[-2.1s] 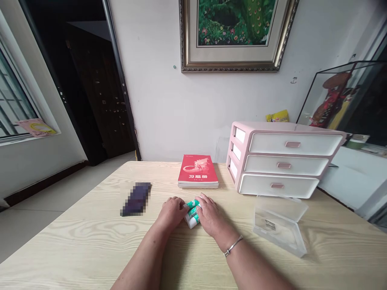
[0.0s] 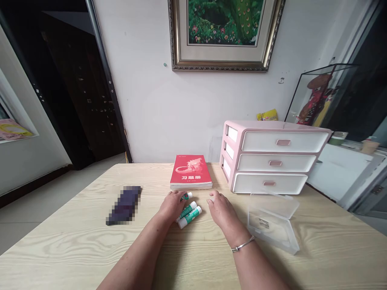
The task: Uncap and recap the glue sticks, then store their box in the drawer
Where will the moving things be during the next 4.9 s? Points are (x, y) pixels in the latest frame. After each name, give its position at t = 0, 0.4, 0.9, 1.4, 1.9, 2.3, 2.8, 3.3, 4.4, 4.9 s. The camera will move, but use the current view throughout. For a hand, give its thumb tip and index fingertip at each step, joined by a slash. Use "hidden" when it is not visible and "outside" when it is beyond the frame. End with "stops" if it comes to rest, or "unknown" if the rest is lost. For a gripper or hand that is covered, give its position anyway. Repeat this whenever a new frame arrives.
green and white glue stick: (187, 211) (187, 211) (190, 212) (198, 207) (201, 213) (190, 207) (188, 211) (184, 211) stops
green and white glue stick: (190, 217) (190, 217) (190, 217) (190, 217) (190, 217) (190, 217) (190, 217) (190, 217) (191, 199) (199, 213)
white glue stick cap: (193, 205) (193, 205) (195, 208) (202, 204) (209, 199) (214, 196) (216, 203) stops
white glue stick cap: (182, 223) (182, 223) (182, 223) (182, 223) (182, 223) (182, 223) (182, 223) (182, 223) (199, 207) hidden
left hand: (184, 200)/(187, 194) (185, 201)/(188, 194) (190, 215)/(185, 218) (195, 211)/(197, 207) (203, 208)/(199, 221) (190, 209)/(189, 208) (187, 214)/(190, 204) (208, 227)/(202, 220) (194, 200)/(193, 200) (202, 215)/(201, 211)
right hand: (211, 199)/(210, 196) (210, 207)/(207, 201) (210, 200)/(206, 198) (205, 193)/(202, 202) (209, 197)/(203, 198) (219, 190)/(218, 187) (218, 206)/(213, 198) (222, 198)/(216, 195) (201, 192)/(191, 210) (203, 197)/(201, 200)

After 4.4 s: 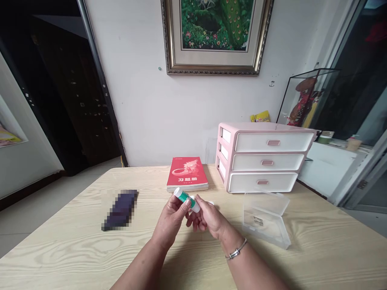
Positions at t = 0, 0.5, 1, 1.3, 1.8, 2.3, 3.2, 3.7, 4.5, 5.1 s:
green and white glue stick: (186, 199) (195, 213) (197, 215) (194, 224) (187, 218) (189, 213) (186, 204) stops
white glue stick cap: (195, 207) hidden hidden hidden (211, 208) (210, 208) hidden hidden hidden hidden
left hand: (191, 200)/(190, 201) (199, 215)/(198, 211) (202, 213)/(200, 224) (199, 213)/(202, 226) (187, 222)/(190, 218) (186, 217)/(191, 210) (173, 185)/(183, 205) (140, 164)/(150, 216) (156, 162)/(160, 194) (151, 161)/(155, 195)
right hand: (197, 192)/(188, 211) (200, 197)/(198, 200) (202, 204)/(196, 207) (203, 204)/(198, 207) (215, 201)/(214, 198) (212, 213)/(207, 202) (200, 185)/(196, 203) (219, 163)/(217, 202) (206, 159)/(205, 187) (207, 159)/(207, 188)

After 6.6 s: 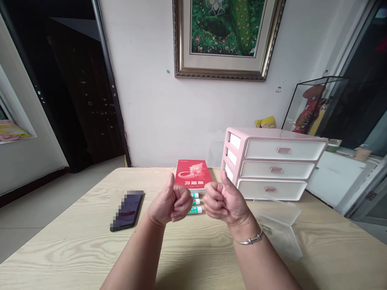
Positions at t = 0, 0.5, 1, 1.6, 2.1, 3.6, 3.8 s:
green and white glue stick: (195, 210) (195, 213) (194, 212) (195, 209) (200, 213) (200, 215) (200, 216)
white glue stick cap: hidden (216, 214) (216, 214) (217, 212) (214, 205) (207, 211) (205, 213)
left hand: (175, 174)/(176, 203) (193, 217)/(195, 208) (193, 217)/(193, 211) (198, 213)/(197, 205) (203, 217)/(203, 214) (202, 221)/(202, 222) (203, 221)/(202, 222)
right hand: (222, 171)/(220, 197) (224, 205)/(222, 206) (220, 207)/(219, 209) (214, 214)/(217, 214) (217, 203)/(214, 202) (209, 212)/(204, 205) (207, 213)/(204, 209)

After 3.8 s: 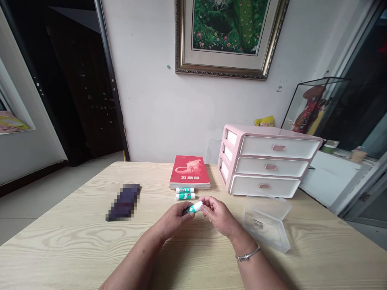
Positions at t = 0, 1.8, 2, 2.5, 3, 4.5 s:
green and white glue stick: (193, 209) (195, 209) (191, 208) (179, 208) (179, 210) (258, 222)
white glue stick cap: (199, 205) (200, 208) (196, 205) (181, 201) (181, 203) (252, 221)
left hand: (196, 213)/(196, 214) (196, 216)/(199, 209) (196, 211)/(196, 208) (181, 194)/(181, 210) (181, 197)/(180, 212) (185, 202)/(186, 200)
right hand: (201, 206)/(198, 202) (199, 202)/(199, 208) (208, 195)/(202, 202) (205, 198)/(201, 205) (197, 206)/(195, 210) (260, 221)/(256, 219)

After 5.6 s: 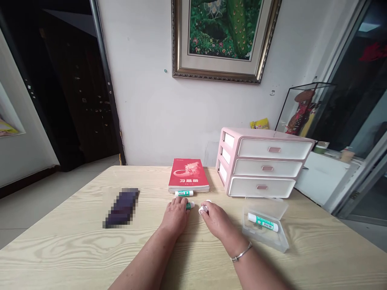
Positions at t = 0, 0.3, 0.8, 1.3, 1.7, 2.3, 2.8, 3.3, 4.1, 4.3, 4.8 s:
green and white glue stick: (189, 205) (189, 206) (193, 208) (194, 210) (193, 212) (192, 213) (194, 213) (193, 212) (177, 213) (182, 213) (199, 209)
white glue stick cap: (202, 209) (201, 204) (204, 201) (201, 204) (200, 208) (199, 208) (200, 210) (200, 209) (179, 205) (184, 203) (202, 200)
left hand: (187, 210)/(187, 204) (187, 209)/(187, 206) (196, 210)/(196, 214) (198, 213)/(195, 221) (198, 215)/(194, 223) (198, 214)/(194, 222) (198, 216)/(196, 221) (197, 214)/(196, 219) (179, 198)/(178, 213) (183, 197)/(185, 215) (192, 204)/(199, 200)
right hand: (202, 211)/(200, 206) (202, 205)/(200, 201) (207, 199)/(202, 196) (204, 205)/(199, 200) (200, 208)/(198, 206) (200, 210)/(197, 206) (202, 205)/(200, 209) (203, 203)/(198, 205) (206, 200)/(200, 203) (201, 205)/(196, 204) (200, 208)/(198, 202)

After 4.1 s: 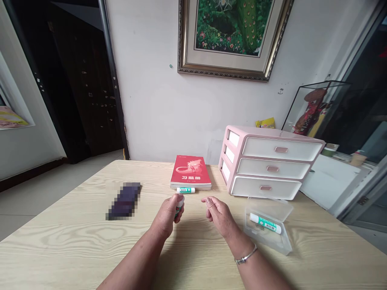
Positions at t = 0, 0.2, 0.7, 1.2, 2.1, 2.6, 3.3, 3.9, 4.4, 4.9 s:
green and white glue stick: (186, 190) (186, 190) (186, 190) (186, 190) (186, 190) (186, 190) (185, 203) (190, 204) (192, 205) (191, 208)
green and white glue stick: (178, 209) (183, 209) (201, 206) (260, 217) (264, 221) (266, 224) stops
white glue stick cap: (181, 201) (185, 200) (205, 198) (252, 213) (253, 216) stops
white glue stick cap: hidden hidden hidden (210, 202) (210, 202) (207, 200) (203, 198) (203, 199) (200, 201) (197, 205)
left hand: (181, 195)/(179, 209) (185, 194)/(186, 211) (194, 201)/(201, 198) (193, 201)/(195, 199) (189, 204)/(190, 205) (180, 204)/(177, 187) (179, 206)/(181, 195) (191, 207)/(192, 205) (194, 209)/(195, 209) (194, 210)/(193, 215)
right hand: (208, 198)/(201, 201) (203, 203)/(198, 201) (201, 206)/(200, 199) (258, 221)/(256, 218) (235, 205)/(232, 205) (205, 200)/(202, 195) (204, 201)/(200, 195) (202, 198)/(202, 192) (202, 202)/(198, 193) (198, 205)/(194, 196)

